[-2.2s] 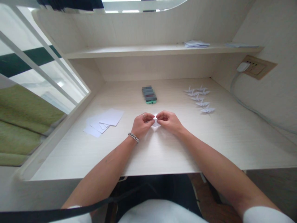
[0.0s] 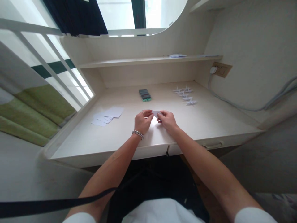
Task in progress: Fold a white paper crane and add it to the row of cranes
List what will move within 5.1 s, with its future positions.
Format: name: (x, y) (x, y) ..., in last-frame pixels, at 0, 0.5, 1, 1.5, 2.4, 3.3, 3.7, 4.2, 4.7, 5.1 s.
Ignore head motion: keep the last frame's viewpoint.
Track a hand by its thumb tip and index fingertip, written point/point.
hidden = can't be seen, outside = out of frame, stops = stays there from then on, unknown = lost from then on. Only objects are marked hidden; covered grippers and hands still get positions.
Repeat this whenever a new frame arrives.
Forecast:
partly folded white paper: (155, 114) (154, 125) (154, 129) (154, 131) stops
left hand: (153, 115)/(152, 111) (155, 124)/(153, 122) (155, 129)/(153, 127) (153, 131)/(152, 130) (153, 131)/(150, 127) (153, 130)/(150, 127) (153, 130)/(150, 127) (153, 130)/(150, 127) (153, 130)/(151, 127) (153, 130)/(152, 129)
right hand: (156, 114)/(155, 114) (154, 125)/(153, 125) (154, 129)/(153, 127) (155, 131)/(153, 129) stops

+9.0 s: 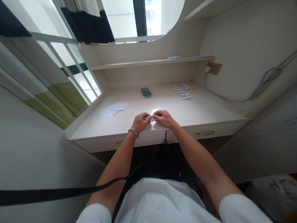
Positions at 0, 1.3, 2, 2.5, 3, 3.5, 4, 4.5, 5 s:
partly folded white paper: (153, 118) (153, 107) (148, 103) (148, 99) (147, 97) (147, 100) stops
left hand: (151, 117)/(152, 118) (147, 107)/(147, 109) (148, 102)/(146, 99) (148, 99)/(146, 102) (148, 97)/(147, 97) (148, 99)/(147, 100) stops
right hand: (154, 116)/(153, 119) (156, 105)/(156, 107) (148, 101)/(149, 103) (148, 99)/(149, 102) (148, 97)/(147, 97) (147, 99)/(148, 100) (148, 101)/(148, 101) (148, 101)/(147, 100) (147, 98)/(147, 99)

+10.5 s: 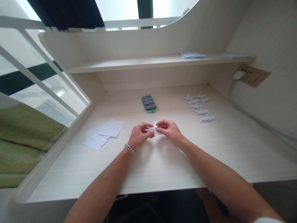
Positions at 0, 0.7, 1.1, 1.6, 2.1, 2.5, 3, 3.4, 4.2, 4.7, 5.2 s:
left hand: (156, 132)/(154, 127) (155, 132)/(153, 134) (156, 133)/(154, 135) (148, 133)/(148, 135) (151, 131)/(150, 135) (151, 128)/(153, 130) (156, 131)/(157, 131) (153, 130)/(152, 125) (156, 132)/(154, 131) (154, 132)/(154, 132) (154, 130)/(152, 127)
right hand: (155, 129)/(156, 126) (158, 133)/(156, 129) (156, 133)/(155, 129) (159, 132)/(159, 128) (162, 127)/(161, 124) (157, 129)/(153, 127) (154, 128)/(152, 131) (155, 130)/(156, 135) (155, 133)/(154, 131) (156, 130)/(154, 130) (156, 130)/(154, 129)

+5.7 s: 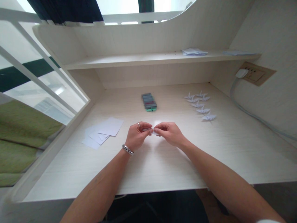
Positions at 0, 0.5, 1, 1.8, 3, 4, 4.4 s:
left hand: (155, 130)/(152, 128) (154, 130)/(152, 126) (154, 130)/(151, 126) (154, 131)/(152, 127) (155, 130)/(154, 130) (153, 130)/(153, 133) (152, 130)/(151, 134)
right hand: (155, 130)/(153, 132) (156, 130)/(153, 132) (154, 130)/(153, 131) (155, 130)/(154, 133) (156, 129)/(155, 135) (156, 131)/(155, 135) (159, 132)/(157, 136)

